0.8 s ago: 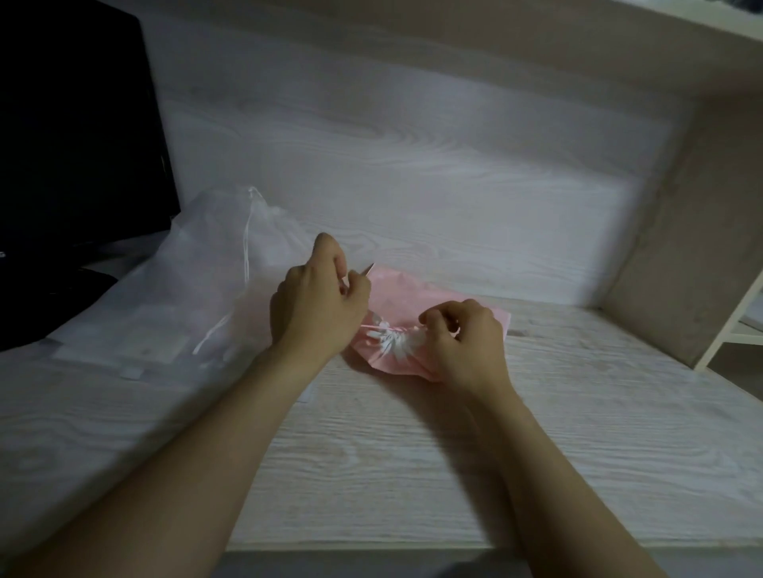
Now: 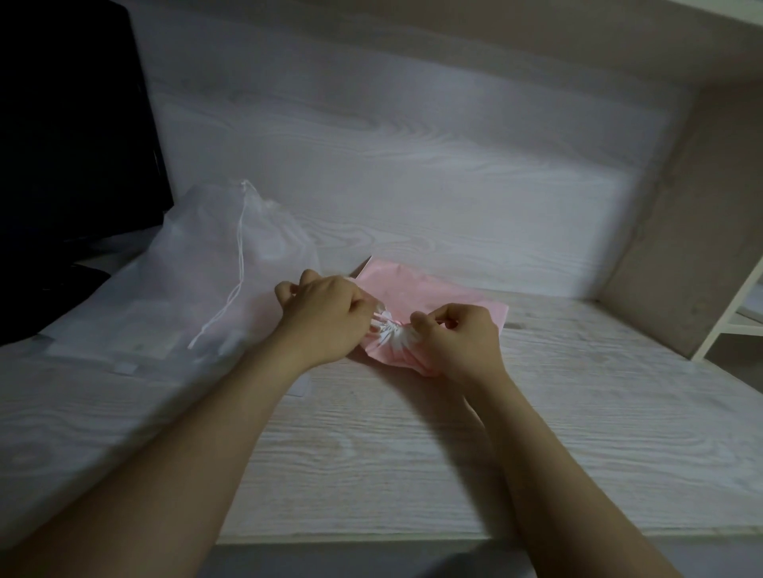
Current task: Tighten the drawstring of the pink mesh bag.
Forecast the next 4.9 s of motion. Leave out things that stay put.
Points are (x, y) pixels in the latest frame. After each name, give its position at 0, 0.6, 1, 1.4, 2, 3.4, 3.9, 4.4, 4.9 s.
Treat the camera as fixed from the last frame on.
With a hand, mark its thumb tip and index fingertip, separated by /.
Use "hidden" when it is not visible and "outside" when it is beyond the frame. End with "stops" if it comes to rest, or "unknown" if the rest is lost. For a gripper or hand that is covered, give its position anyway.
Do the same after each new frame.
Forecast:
left hand: (358, 298)/(366, 326) (395, 286)/(394, 309) (392, 290)/(390, 308) (398, 298)/(395, 314) (399, 317)/(403, 330) (398, 306)/(406, 315) (388, 318)/(403, 326) (384, 313)/(381, 300) (402, 319)/(408, 313)
right hand: (418, 315)/(423, 331) (406, 323)/(413, 333) (411, 308)/(404, 315) (404, 305)/(401, 305) (431, 301)/(426, 301) (408, 315)/(409, 284) (406, 317)/(397, 305) (401, 314)/(395, 323) (413, 309)/(406, 321)

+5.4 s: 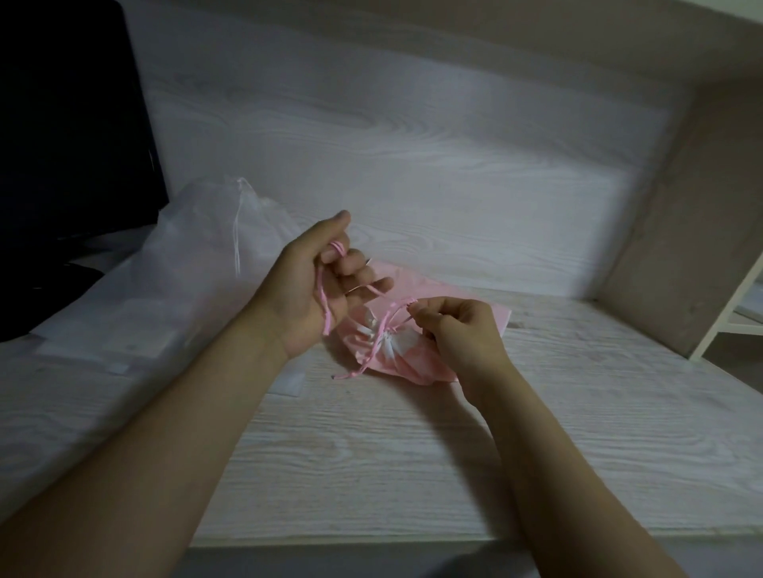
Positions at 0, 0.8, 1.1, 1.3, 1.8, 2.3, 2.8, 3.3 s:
pink drawstring bag: (405, 312) (408, 312) (411, 313) (416, 312) (424, 313) (442, 263) (356, 250) (237, 267)
left hand: (353, 220)/(333, 258) (363, 341)/(357, 349) (364, 364)/(358, 370) (372, 339)/(367, 350) (353, 348)/(375, 293) (382, 239)/(384, 213) (299, 17)/(285, 13) (187, 171)/(165, 146)
right hand: (416, 309)/(411, 319) (444, 326)/(434, 324) (461, 332)/(446, 320) (462, 323)/(454, 315) (402, 348)/(430, 361) (528, 203)/(533, 142) (521, 168)/(547, 122) (301, 255)/(320, 197)

